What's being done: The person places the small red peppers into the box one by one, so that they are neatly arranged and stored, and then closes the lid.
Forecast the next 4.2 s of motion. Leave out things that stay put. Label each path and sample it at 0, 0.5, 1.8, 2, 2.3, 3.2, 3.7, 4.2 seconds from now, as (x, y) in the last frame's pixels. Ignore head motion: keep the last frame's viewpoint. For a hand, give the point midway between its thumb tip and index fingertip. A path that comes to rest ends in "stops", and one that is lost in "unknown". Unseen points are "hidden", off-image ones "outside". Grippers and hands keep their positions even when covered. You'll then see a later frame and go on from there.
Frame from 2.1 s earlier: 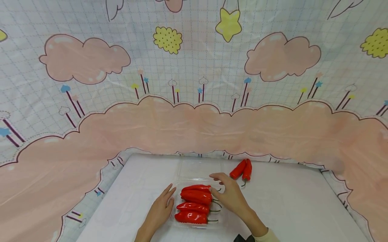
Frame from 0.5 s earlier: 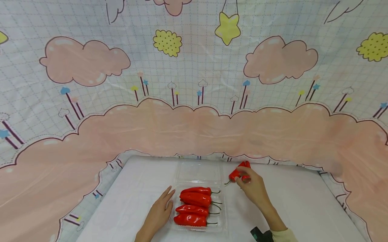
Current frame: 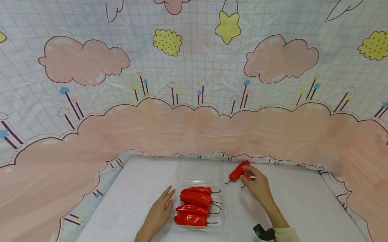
right hand: (238, 172) (242, 170) (243, 168) (244, 168) (244, 169) (245, 173) (248, 175) (249, 175)

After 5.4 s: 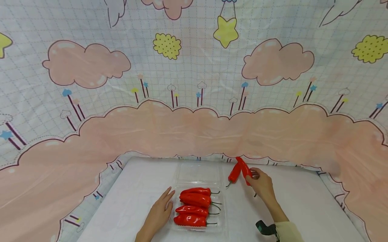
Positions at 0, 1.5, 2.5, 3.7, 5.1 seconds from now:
small red pepper: (245, 170) (235, 175) (225, 181) (210, 190) (200, 204)
right hand: (245, 173) (235, 178) (224, 185) (211, 194) (198, 206)

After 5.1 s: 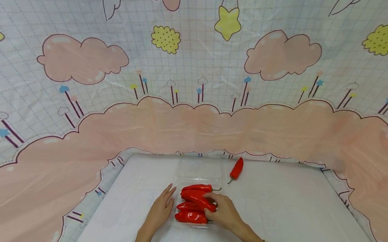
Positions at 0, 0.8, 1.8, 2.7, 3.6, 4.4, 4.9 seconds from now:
small red pepper: (201, 201) (196, 205) (194, 209) stops
right hand: (199, 204) (197, 207) (202, 195) (216, 180) (226, 176) (232, 174) (236, 175)

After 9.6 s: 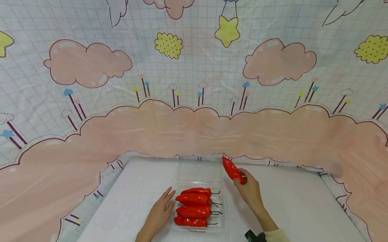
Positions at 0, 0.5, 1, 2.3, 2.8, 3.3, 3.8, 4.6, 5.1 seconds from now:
small red pepper: (233, 171) (229, 173) (224, 177) (211, 192) (206, 200) (203, 207) (198, 214) (194, 220) (194, 220)
right hand: (233, 174) (229, 176) (225, 180) (212, 196) (207, 202) (203, 207) (199, 214) (197, 220) (196, 220)

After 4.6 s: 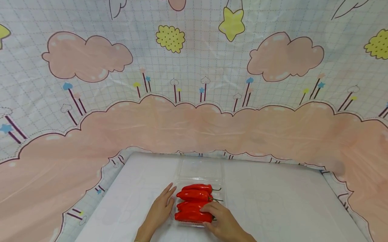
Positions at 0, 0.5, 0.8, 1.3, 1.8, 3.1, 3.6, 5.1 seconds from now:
right hand: (198, 217) (197, 217) (198, 215) (206, 201) (211, 188) (221, 171) stops

